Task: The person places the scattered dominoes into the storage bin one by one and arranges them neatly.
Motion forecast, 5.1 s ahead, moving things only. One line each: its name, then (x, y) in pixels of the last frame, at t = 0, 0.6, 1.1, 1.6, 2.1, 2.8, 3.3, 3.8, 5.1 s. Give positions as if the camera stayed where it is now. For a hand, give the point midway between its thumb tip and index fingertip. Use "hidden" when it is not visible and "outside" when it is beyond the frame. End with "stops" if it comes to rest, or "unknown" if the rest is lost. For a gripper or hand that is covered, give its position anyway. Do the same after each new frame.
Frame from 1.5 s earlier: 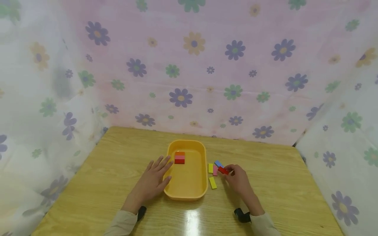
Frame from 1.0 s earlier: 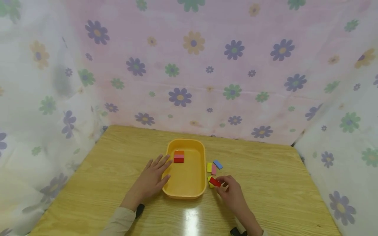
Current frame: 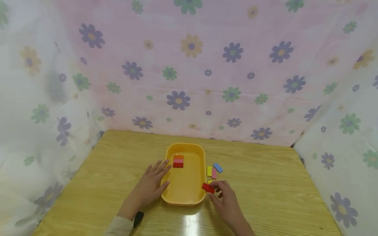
red domino: (208, 188) (201, 185) (197, 182) (191, 184) (188, 176) (185, 160) (181, 161) (179, 170) (178, 167)
right hand: (204, 190) (198, 187) (193, 184) (189, 185) (187, 174) (185, 158) (179, 156) (178, 166) (180, 164)

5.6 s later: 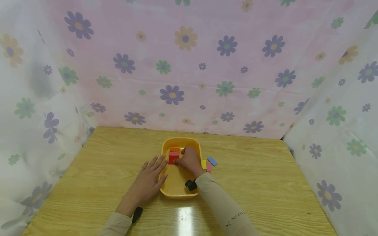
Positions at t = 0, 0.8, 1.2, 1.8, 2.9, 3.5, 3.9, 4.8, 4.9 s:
right hand: (174, 158) (174, 157) (181, 148) (209, 157) (210, 163) (210, 163) (211, 163) (208, 160) (208, 159)

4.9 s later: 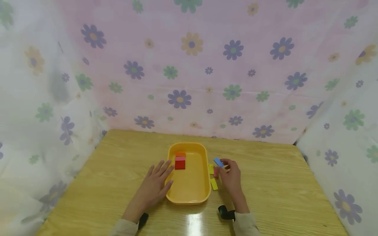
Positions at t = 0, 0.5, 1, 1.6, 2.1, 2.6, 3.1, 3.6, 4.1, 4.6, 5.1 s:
blue domino: (219, 163) (214, 161) (200, 166) (192, 165) (187, 160) (184, 170) (181, 171) stops
right hand: (215, 164) (211, 162) (196, 167) (190, 164) (186, 160) (183, 163) (182, 166) (182, 166) (181, 162) (202, 151) (213, 167)

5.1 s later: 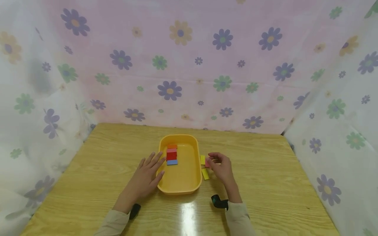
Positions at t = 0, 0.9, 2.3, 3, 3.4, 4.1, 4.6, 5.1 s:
yellow domino: (206, 174) (207, 173) (210, 174) (210, 172) (203, 173) (184, 167) (176, 160) (171, 157)
right hand: (204, 157) (204, 176) (208, 176) (210, 171) (203, 170) (185, 165) (179, 157) (172, 153)

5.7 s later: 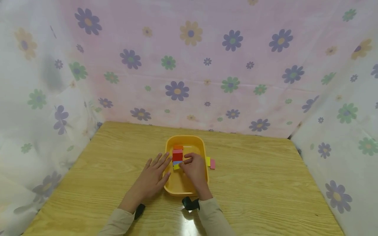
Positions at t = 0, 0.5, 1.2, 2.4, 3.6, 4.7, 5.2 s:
right hand: (178, 160) (178, 164) (178, 164) (181, 160) (209, 165) (211, 165) (215, 168)

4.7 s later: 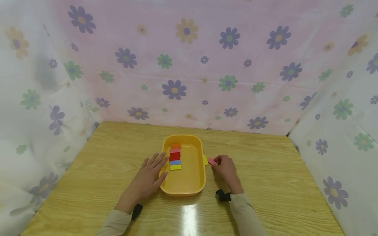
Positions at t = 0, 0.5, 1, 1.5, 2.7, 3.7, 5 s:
pink domino: (213, 162) (217, 164) (219, 163) (217, 164) (188, 164) (176, 175) (175, 172)
right hand: (210, 164) (213, 166) (216, 163) (216, 162) (188, 161) (174, 167) (173, 169)

